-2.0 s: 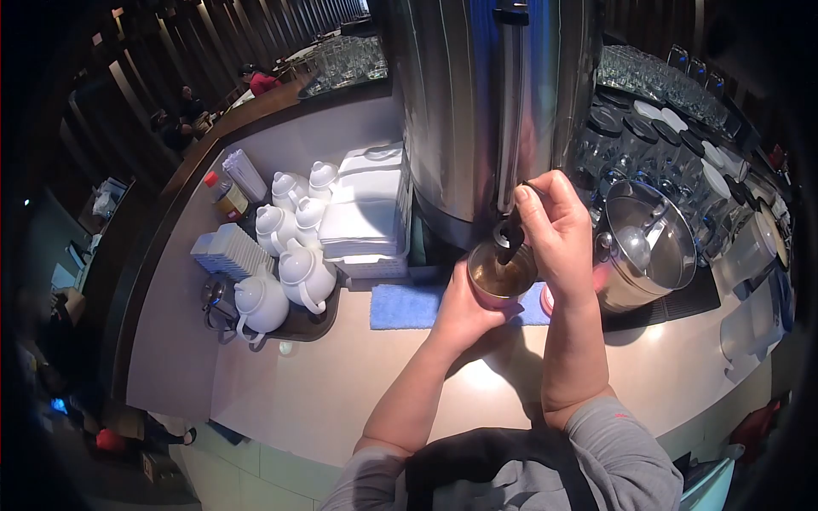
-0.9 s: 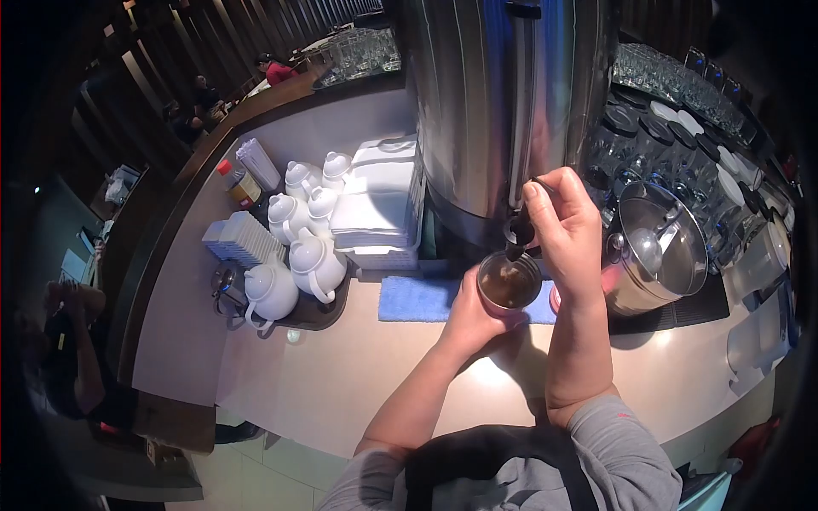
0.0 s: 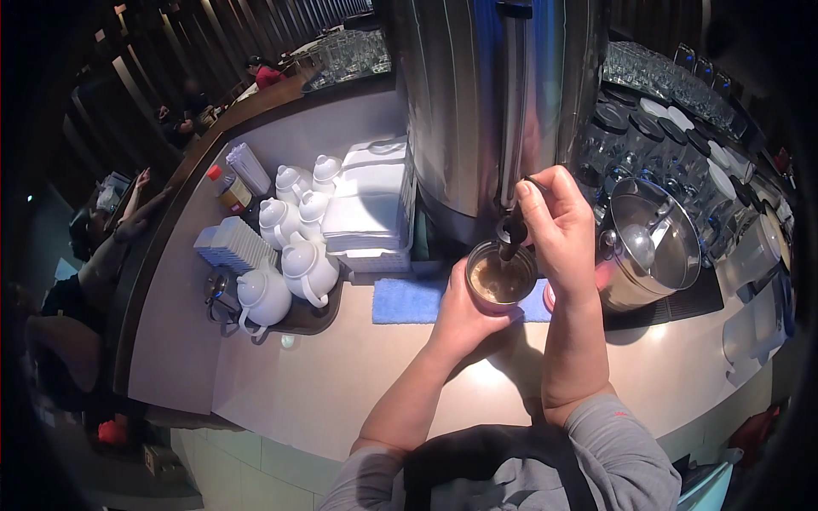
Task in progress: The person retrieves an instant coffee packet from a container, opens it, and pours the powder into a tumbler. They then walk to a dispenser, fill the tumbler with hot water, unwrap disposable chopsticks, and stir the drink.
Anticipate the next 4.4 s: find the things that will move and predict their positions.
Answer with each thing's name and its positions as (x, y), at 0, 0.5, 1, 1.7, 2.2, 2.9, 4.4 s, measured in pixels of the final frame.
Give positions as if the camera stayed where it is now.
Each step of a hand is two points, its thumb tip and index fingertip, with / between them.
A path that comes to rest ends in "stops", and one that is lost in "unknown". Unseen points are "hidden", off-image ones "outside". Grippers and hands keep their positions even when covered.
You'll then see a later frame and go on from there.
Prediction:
right hand: (520, 183)/(527, 194) (520, 184)/(527, 193) (520, 184)/(527, 193) (520, 184)/(527, 193) (520, 184)/(526, 194) (520, 180)/(527, 191) (495, 374)/(502, 375)

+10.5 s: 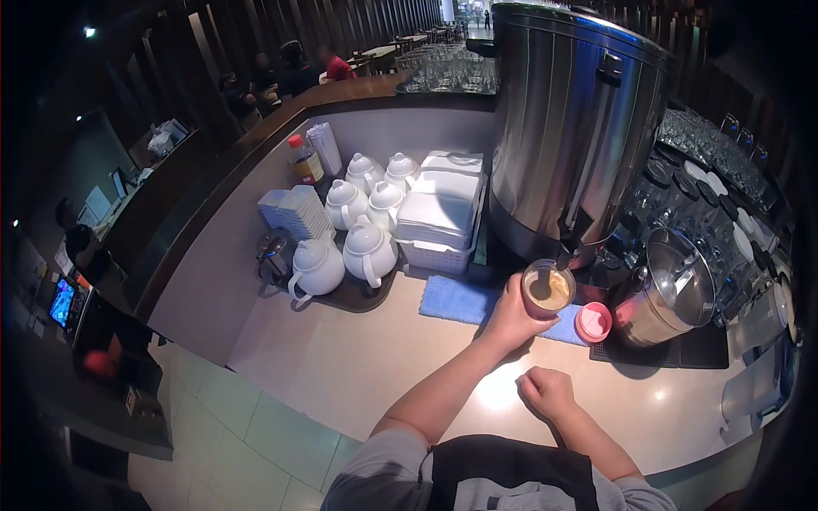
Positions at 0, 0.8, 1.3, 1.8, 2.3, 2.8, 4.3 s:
pink metal tumbler: hidden (547, 289) (546, 290) (546, 290) (546, 290) (546, 290) (449, 346)

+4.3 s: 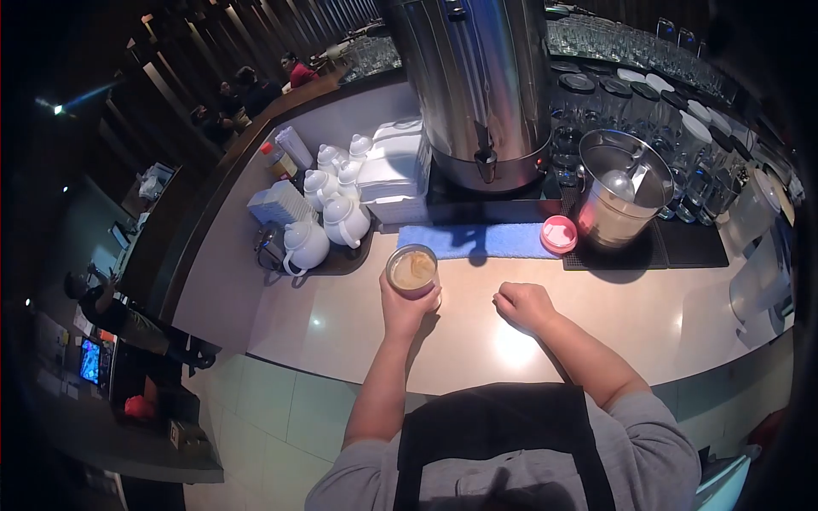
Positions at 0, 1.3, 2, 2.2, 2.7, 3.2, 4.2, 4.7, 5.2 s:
pink round lid: (559, 234) (559, 234) (471, 344) (435, 373) (367, 355) (381, 349) (370, 368) (315, 331) (319, 317)
left hand: (440, 285)/(399, 261) (422, 351)/(423, 360) (453, 341)/(478, 318) (414, 377)/(447, 339) (340, 345)/(363, 327) (353, 343)/(374, 330) (348, 341)/(362, 344) (311, 303)/(315, 311) (317, 287)/(321, 293)
right hand: (499, 294)/(508, 298) (557, 254)/(559, 238) (488, 363)/(484, 357) (482, 287)/(476, 271) (482, 264)/(486, 238) (487, 259)/(493, 256) (490, 258)/(498, 262) (433, 228)/(432, 231) (278, 157)/(283, 151)

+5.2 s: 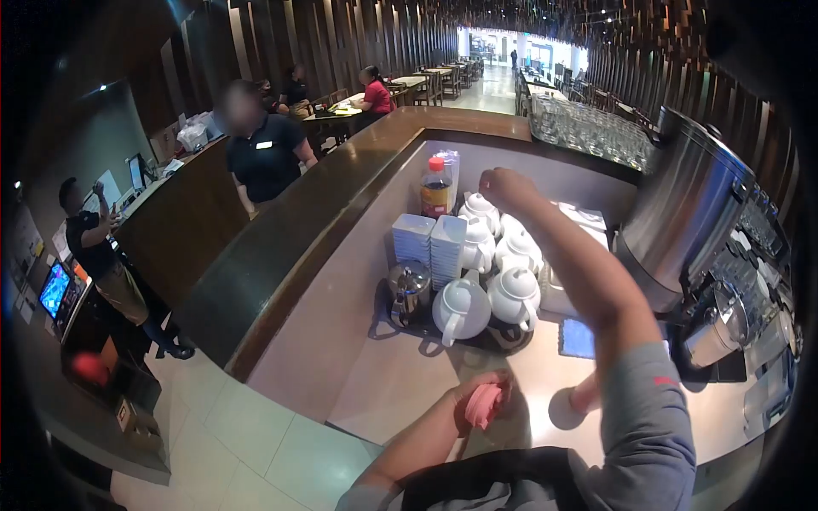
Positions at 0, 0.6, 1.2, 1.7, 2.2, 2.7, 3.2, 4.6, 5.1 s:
pink round lid: (483, 405) (490, 392) (490, 392) (488, 392) (478, 403) (485, 420) (556, 466) outside outside
disposable wooden chopsticks: hidden hidden hidden hidden (457, 133) (537, 239) (614, 352) (585, 460) (578, 467)
white paper chopstick wrapper: hidden hidden (451, 161) (455, 160) (457, 133) (537, 239) (614, 352) (585, 460) (578, 467)
left hand: (506, 373)/(508, 381) (498, 358)/(500, 369) (498, 359)/(502, 368) (497, 356)/(502, 367) (505, 374)/(501, 387) (487, 371)/(498, 363) (554, 421)/(554, 399) (524, 466)/(524, 473) (554, 463)/(560, 477)
right hand: (482, 189)/(485, 184) (451, 163)/(461, 162) (451, 161)/(459, 160) (453, 150)/(459, 149) (473, 82)/(479, 84) (566, 113)/(568, 113) (669, 274)/(666, 270) (632, 439)/(619, 437) (602, 462)/(591, 469)

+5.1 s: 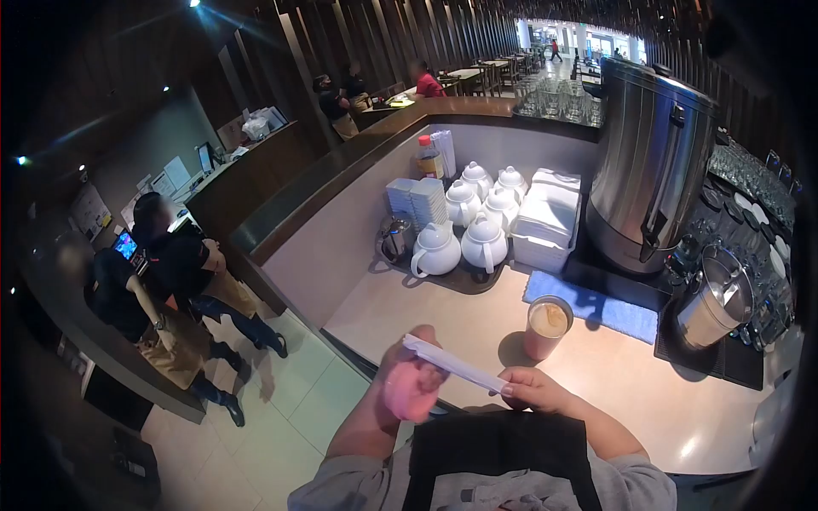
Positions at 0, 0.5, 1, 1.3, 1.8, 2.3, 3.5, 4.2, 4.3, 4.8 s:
pink round lid: (409, 391) (435, 381) (430, 357) (430, 364) (431, 370) (446, 384) (433, 387) (409, 341) (426, 351) (477, 390)
disposable wooden chopsticks: (456, 365) (458, 354) (449, 348) (450, 346) (461, 360) (458, 345) (459, 372) (460, 330) (483, 325) (528, 376)
white paper chopstick wrapper: (456, 365) (458, 354) (449, 348) (450, 346) (461, 360) (458, 345) (476, 384) (531, 381) (526, 371) (483, 315)
left hand: (410, 330)/(418, 349) (436, 338)/(448, 342) (416, 313)/(412, 303) (416, 312)/(421, 311) (432, 338)/(433, 331) (445, 346)/(443, 346) (437, 344)/(442, 335) (395, 287)/(406, 293) (426, 304)/(439, 312) (472, 337)/(484, 337)
right hand: (503, 386)/(493, 392) (502, 384)/(493, 394) (487, 384)/(482, 368) (485, 385)/(480, 369) (492, 385)/(487, 399) (485, 377)/(484, 372) (499, 399)/(494, 389) (548, 403)/(549, 399) (539, 395)/(539, 392) (489, 376)/(490, 372)

